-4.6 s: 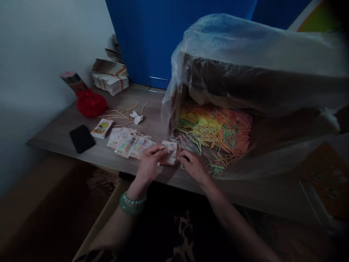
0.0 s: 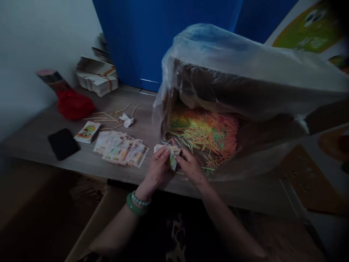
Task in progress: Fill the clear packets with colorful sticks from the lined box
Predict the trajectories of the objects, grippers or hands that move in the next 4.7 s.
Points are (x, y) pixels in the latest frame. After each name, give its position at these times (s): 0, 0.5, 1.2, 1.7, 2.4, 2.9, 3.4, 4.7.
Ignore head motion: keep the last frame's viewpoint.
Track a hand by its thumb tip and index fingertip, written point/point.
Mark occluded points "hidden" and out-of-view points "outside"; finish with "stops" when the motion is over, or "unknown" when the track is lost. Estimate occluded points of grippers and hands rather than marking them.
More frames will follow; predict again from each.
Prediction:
clear printed packet: (172, 158) (133, 159) (139, 152) (134, 167) (135, 160) (141, 157) stops
clear printed packet: hidden (162, 155) (166, 154) (170, 155) (140, 176) (138, 179) hidden (148, 171)
bunch of colorful sticks: (173, 161) (133, 161) (134, 165) (134, 168) hidden hidden hidden hidden
bunch of colorful sticks: hidden hidden hidden hidden hidden hidden (190, 134) (170, 147)
left hand: (172, 150)/(174, 151) (133, 148)/(131, 147) (138, 146)/(139, 140) (175, 153)/(172, 150) (137, 175)/(139, 173) (135, 175)/(136, 175) (139, 164)/(140, 163) (143, 173)/(146, 175)
right hand: (176, 155)/(172, 150) (172, 157)/(170, 156) (176, 153)/(173, 156) (191, 141)/(186, 143) (184, 126)/(183, 127) (188, 129)/(187, 127) (191, 138)/(189, 137) (167, 150)/(165, 150)

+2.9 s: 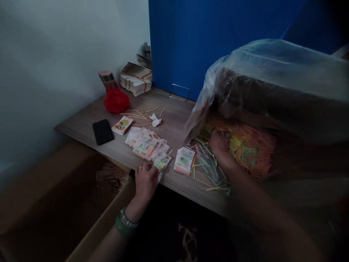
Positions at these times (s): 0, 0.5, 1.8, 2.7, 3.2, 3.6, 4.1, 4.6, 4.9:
clear printed packet: (158, 176) hidden (170, 171) (213, 167) (209, 170) (206, 174) (212, 179) (209, 177) (214, 177)
bunch of colorful sticks: hidden (216, 142) (196, 151) (221, 168) (223, 167) (235, 164) (225, 166) (223, 167) (217, 165)
left hand: (157, 172)/(157, 172) (162, 161)/(162, 161) (166, 171)/(167, 174) (215, 169)/(211, 164) (213, 168)/(207, 169) (207, 170)/(201, 174) (214, 174)/(206, 178) (211, 172)/(204, 177) (214, 174)/(209, 178)
right hand: (214, 137)/(213, 135) (218, 147)/(214, 145) (194, 154)/(191, 154) (218, 169)/(215, 165) (219, 166)/(216, 167) (239, 158)/(236, 159) (226, 161)/(224, 163) (225, 162)/(224, 164) (211, 164)/(210, 165)

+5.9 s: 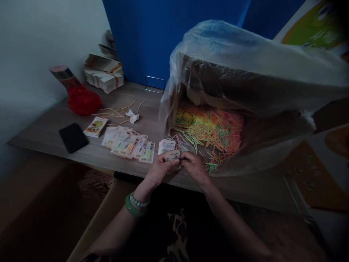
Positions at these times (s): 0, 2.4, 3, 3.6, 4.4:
clear printed packet: (172, 156) (150, 152) stops
clear printed packet: hidden (168, 148) (185, 149) (183, 159) (179, 184)
bunch of colorful sticks: hidden hidden (189, 147) (198, 151) (191, 159)
left hand: (180, 159)/(181, 155) (174, 151)/(172, 148) (190, 150)/(187, 147) (187, 155)/(184, 151) (180, 179)/(188, 179)
right hand: (182, 161)/(181, 162) (180, 112)/(181, 112) (189, 152)/(183, 147) (194, 153)/(193, 150) (193, 163)/(192, 164)

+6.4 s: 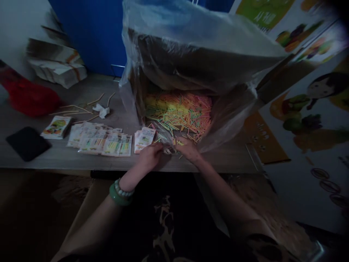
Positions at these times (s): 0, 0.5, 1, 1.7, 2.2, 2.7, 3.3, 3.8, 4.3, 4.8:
clear printed packet: (166, 151) (167, 152) (159, 152) (153, 151) (158, 147) (158, 152) (156, 150) (154, 154) (154, 152) (152, 150)
bunch of colorful sticks: (179, 143) (166, 138) (171, 136) (166, 138) (161, 138) (172, 138) (166, 138) (168, 137) (162, 130) (153, 138)
left hand: (164, 154)/(168, 151) (164, 156)/(173, 150) (155, 151)/(160, 149) (157, 146)/(156, 144) (154, 150)/(160, 148) (158, 145)/(162, 147) (160, 145)/(160, 145) (155, 147)/(152, 153) (159, 147)/(147, 154) (157, 147)/(151, 153)
right hand: (174, 145)/(175, 146) (161, 140)/(162, 141) (166, 133)/(166, 137) (164, 138)/(164, 139) (159, 141)/(155, 136) (168, 131)/(167, 128) (162, 139)/(160, 136) (166, 131)/(166, 131) (167, 119)/(165, 123) (153, 131)/(151, 136)

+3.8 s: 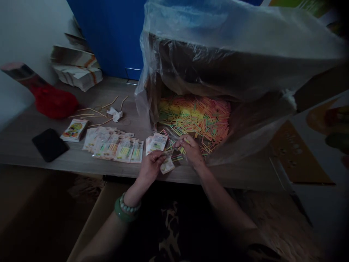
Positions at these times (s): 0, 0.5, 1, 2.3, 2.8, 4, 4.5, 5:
clear printed packet: (167, 164) (167, 163) (165, 162) (134, 149) hidden hidden hidden hidden
bunch of colorful sticks: (182, 146) (179, 143) (168, 150) hidden hidden hidden hidden hidden
stack of filled packets: hidden hidden (111, 148) (112, 150) (111, 148) (103, 157) (102, 164) (98, 176)
left hand: (168, 157)/(165, 163) (172, 159)/(160, 165) (170, 159)/(164, 164) (110, 150)/(108, 147) (115, 150)/(111, 147) (115, 162)/(112, 152) (121, 171)/(119, 158) (126, 175)/(122, 163)
right hand: (180, 140)/(180, 140) (185, 132)/(182, 135) (168, 143)/(166, 148) (132, 152)/(133, 149) unknown

